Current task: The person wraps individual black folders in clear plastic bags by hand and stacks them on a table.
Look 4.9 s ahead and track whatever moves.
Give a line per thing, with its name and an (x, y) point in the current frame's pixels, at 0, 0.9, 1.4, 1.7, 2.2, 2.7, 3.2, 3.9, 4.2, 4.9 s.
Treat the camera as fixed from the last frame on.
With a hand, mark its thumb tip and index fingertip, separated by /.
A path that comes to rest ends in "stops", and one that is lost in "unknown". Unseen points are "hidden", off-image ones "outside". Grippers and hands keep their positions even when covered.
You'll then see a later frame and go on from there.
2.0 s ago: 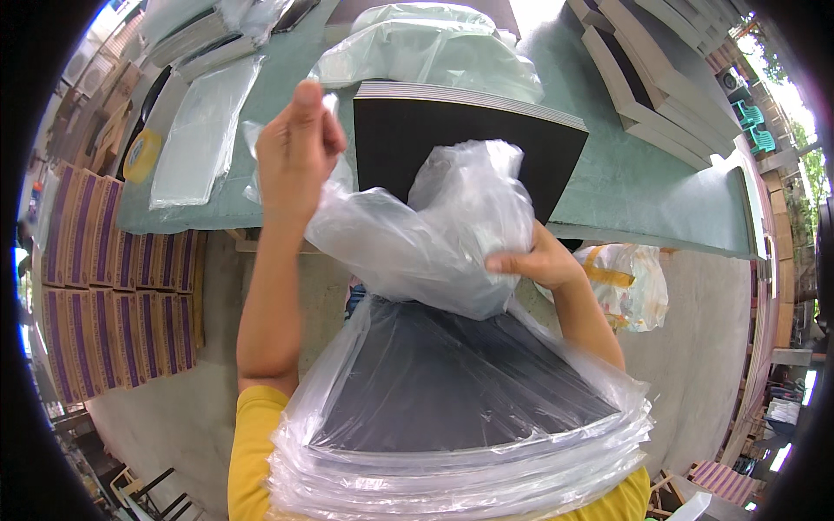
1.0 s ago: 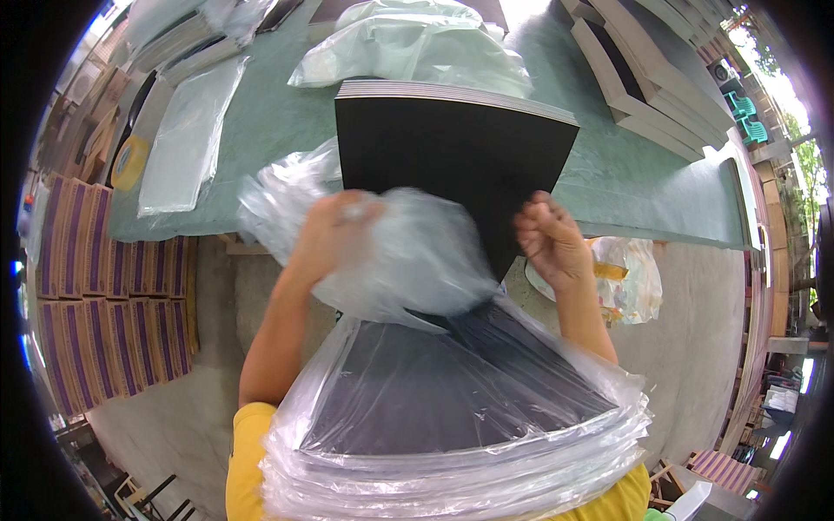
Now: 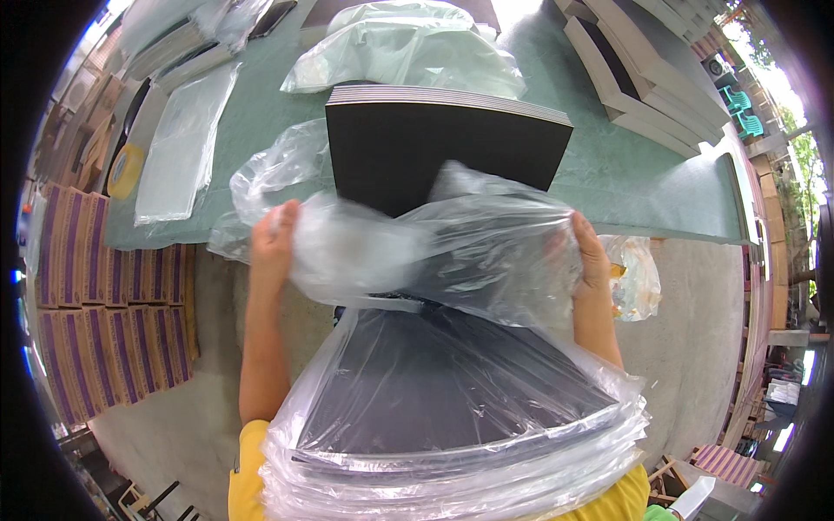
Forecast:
bunch of clear plastic bags: (313, 221) (287, 220) (328, 169) (337, 176) (313, 161) (308, 167) (351, 205) (247, 228) (237, 149) (300, 258)
black and white folder board: (443, 163) (443, 163) (443, 163) (443, 163) (443, 163) (443, 163) (443, 163) (443, 163) (449, 198) (442, 320)
clear plastic bag: (495, 247) (430, 200) (497, 239) (480, 292) (488, 225) (494, 257) (522, 256) (329, 183) (454, 171) (442, 325)
left hand: (292, 207)/(295, 213) (255, 169)/(250, 176) (455, 253)/(453, 248) (423, 273)/(443, 247) (381, 268)/(383, 259) (430, 290)/(436, 274) (423, 395)/(449, 381) (171, 162)/(165, 150) (308, 165)/(353, 97) (374, 295)/(370, 291)
right hand: (572, 216)/(559, 209) (544, 212)/(538, 237) (534, 194)/(517, 182) (512, 298)/(501, 296) (527, 244)/(510, 230) (523, 298)/(530, 286) (532, 225)/(526, 204) (491, 219)/(460, 188) (593, 193)/(573, 128) (503, 296)/(501, 295)

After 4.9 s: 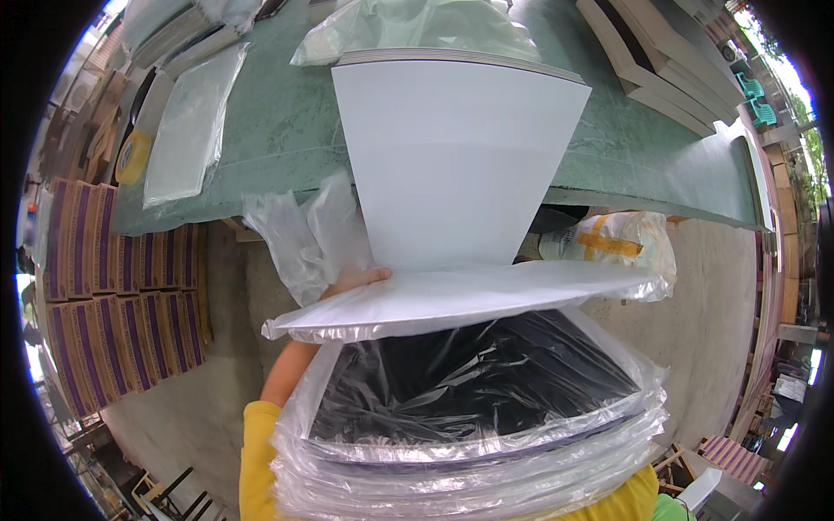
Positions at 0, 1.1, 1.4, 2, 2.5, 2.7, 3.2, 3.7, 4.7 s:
bunch of clear plastic bags: (310, 237) (393, 220) (419, 228) (342, 212) (292, 251) (299, 255) (319, 245) (269, 236) (286, 213)
black and white folder board: (456, 297) (461, 333) stops
clear plastic bag: (456, 302) (462, 338) stops
clear plastic bag: hidden hidden hidden (450, 225) (457, 250) (455, 240) (486, 265) (481, 225) (476, 205)
left hand: (386, 272)/(382, 269) (418, 107)/(420, 135) (414, 125)/(416, 127) (309, 134)/(297, 164) (450, 238)/(424, 228) (438, 233)/(420, 228) (479, 243)/(465, 229) (460, 279)/(473, 254) (372, 262)/(361, 254)
right hand: (517, 272)/(514, 271) (479, 267)/(477, 259) (484, 225)/(473, 219) (503, 239)/(495, 244) (453, 204)/(439, 192) (504, 151)/(496, 172) (471, 176)/(481, 218) (518, 197)/(517, 169) (536, 228)/(547, 211)

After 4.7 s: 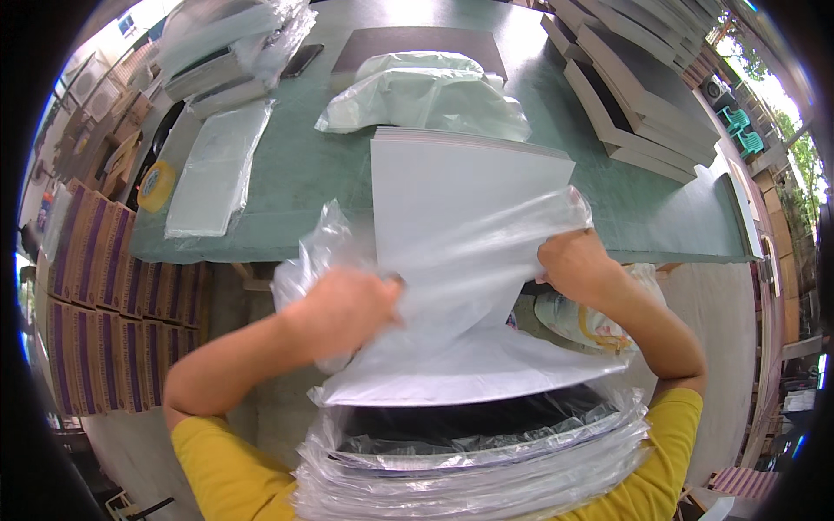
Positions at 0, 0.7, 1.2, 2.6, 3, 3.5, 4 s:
bunch of clear plastic bags: (313, 258) (288, 241) (320, 255) (334, 336) (326, 296) (421, 279) (400, 275)
black and white folder board: (463, 215) (463, 215) (463, 215) (463, 215) (464, 410) (468, 391) (468, 391)
clear plastic bag: (476, 260) (449, 286) (413, 210) (458, 389) (465, 416) (468, 395) (468, 395)
left hand: (385, 308)/(376, 300) (358, 330)/(353, 313) (280, 191)/(286, 159) (361, 301)/(354, 296) (420, 331)/(415, 329) (399, 146)/(402, 163) (428, 220)/(416, 214)
right hand: (528, 282)/(539, 267) (526, 292)/(514, 284) (550, 233)/(535, 189) (544, 278)/(537, 276) (468, 352)/(460, 345) (481, 323)/(466, 301) (482, 337)/(479, 301)

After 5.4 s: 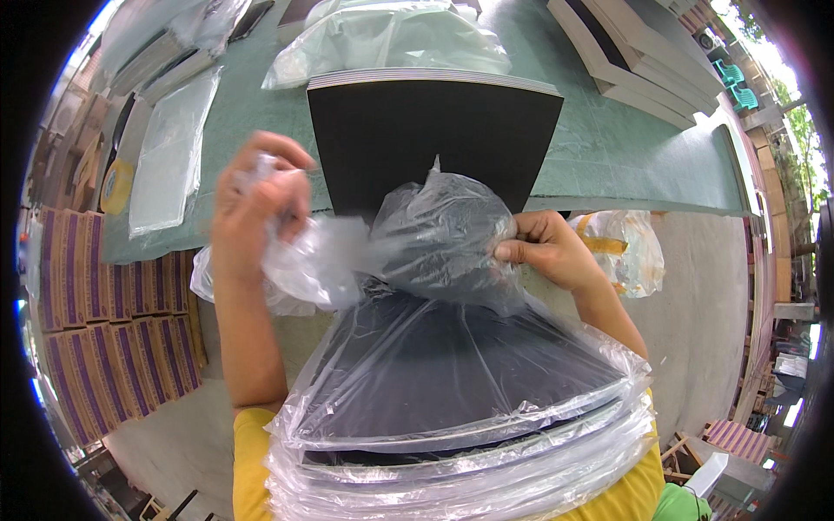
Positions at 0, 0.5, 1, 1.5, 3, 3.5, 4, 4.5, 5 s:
bunch of clear plastic bags: (300, 264) (262, 257) (254, 211) (258, 171) (241, 182) (230, 129) (258, 178) (298, 261) (282, 264)
black and white folder board: (434, 154) (434, 154) (434, 154) (434, 154) (434, 154) (432, 178) (443, 261) (446, 311) (452, 395)
clear plastic bag: (443, 241) (429, 224) (490, 215) (517, 236) (372, 240) (431, 132) (444, 267) (446, 315) (454, 398)
left hand: (291, 179)/(296, 169) (374, 226)/(370, 223) (464, 246)/(456, 233) (408, 236)/(429, 220) (291, 292)/(286, 286) (290, 149)/(334, 84) (255, 281)/(262, 238) (357, 296)/(360, 295) (423, 362)/(435, 352)
right hand: (494, 253)/(495, 255) (512, 187)/(496, 233) (496, 235)/(490, 179) (529, 219)/(508, 246) (489, 208)/(469, 184) (581, 153)/(559, 98) (625, 261)/(604, 228) (504, 285)/(506, 280) (476, 372)/(439, 341)

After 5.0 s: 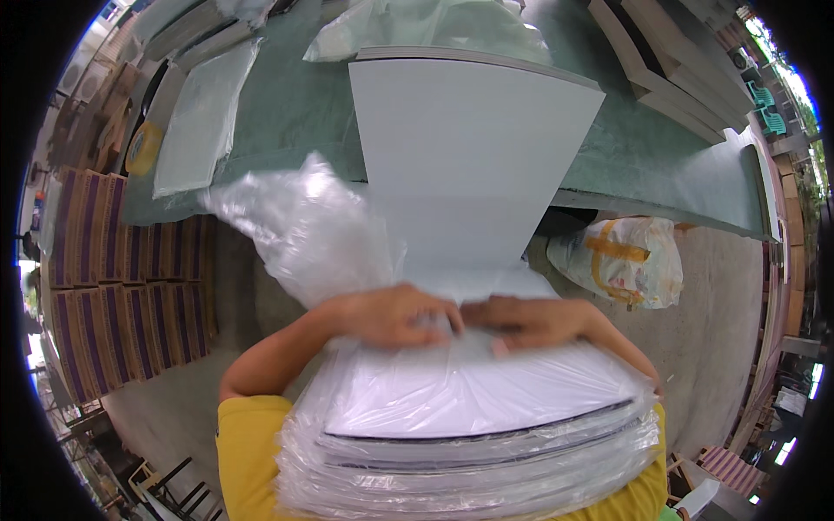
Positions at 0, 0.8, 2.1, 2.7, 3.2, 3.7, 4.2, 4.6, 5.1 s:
bunch of clear plastic bags: (310, 232) (330, 194) (311, 134) (314, 119) (327, 208) (304, 61) (319, 219) (343, 260) (296, 227)
black and white folder board: (469, 375) (471, 317) (471, 317) (471, 317) (471, 317) (471, 317) (471, 317) hidden hidden
black and white folder board: (467, 159) (467, 159) (467, 159) (467, 159) (467, 159) (468, 177) (470, 297) (465, 333) (467, 354)
clear plastic bag: (469, 380) (476, 332) (476, 332) (476, 332) (476, 332) (476, 332) (476, 332) hidden hidden
clear plastic bag: hidden (463, 223) (550, 148) (488, 233) (437, 144) (486, 118) (470, 304) (465, 339) (467, 359)
left hand: (442, 342)/(454, 333) (461, 134)/(438, 157) (488, 173)/(475, 181) (379, 283)/(410, 279) (308, 179)/(306, 176) (314, 127)/(344, 75) (387, 254)/(387, 253) (360, 245)/(362, 230) (461, 253)/(463, 249)
right hand: (494, 355)/(459, 322) (481, 219)/(466, 202) (582, 136)/(554, 140) (543, 248)/(552, 237) (579, 146)/(576, 109) (625, 172)/(615, 134) (518, 257)/(520, 259) (573, 220)/(554, 217) (471, 295)/(472, 282)

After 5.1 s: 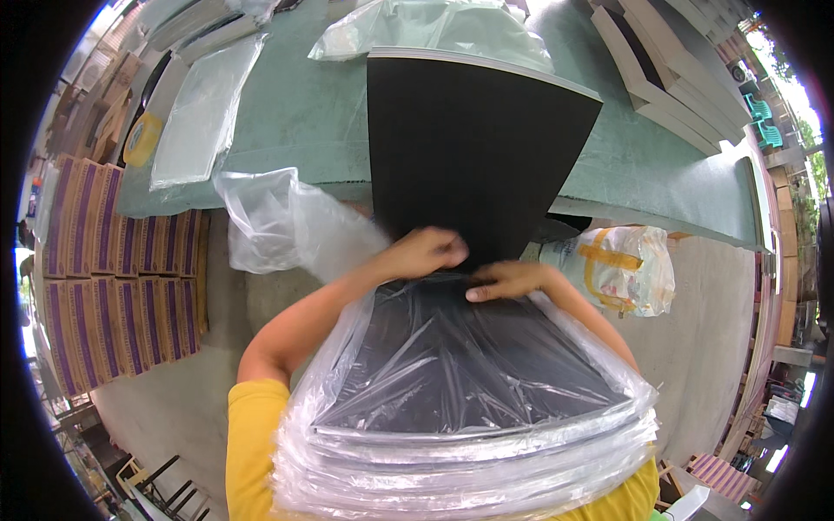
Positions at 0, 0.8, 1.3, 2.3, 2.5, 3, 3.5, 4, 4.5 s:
bunch of clear plastic bags: (293, 224) (421, 220) (386, 229) (350, 162) (323, 170) (366, 186) (331, 201) (339, 187) (335, 201)
black and white folder board: (463, 358) (468, 342) stops
black and white folder board: (472, 154) (472, 154) (472, 154) (472, 154) (472, 154) (472, 154) (472, 154) (469, 169) (473, 283)
clear plastic bag: (463, 363) (469, 348) stops
clear plastic bag: hidden hidden (464, 237) (460, 195) (484, 189) (519, 237) (449, 223) (479, 113) (477, 282)
left hand: (459, 257)/(461, 253) (427, 152)/(415, 154) (364, 166)/(364, 161) (457, 216)/(446, 184) (487, 198)/(464, 192) (411, 218)/(409, 223) (362, 275)/(354, 257) (342, 108)/(374, 57) (288, 293)/(321, 256)
right hand: (468, 299)/(469, 287) (547, 205)/(541, 223) (530, 195)/(517, 192) (492, 222)/(493, 216) (497, 207)/(499, 187) (552, 236)/(535, 269) (536, 249)/(539, 226) (618, 157)/(601, 96) (612, 289)/(601, 262)

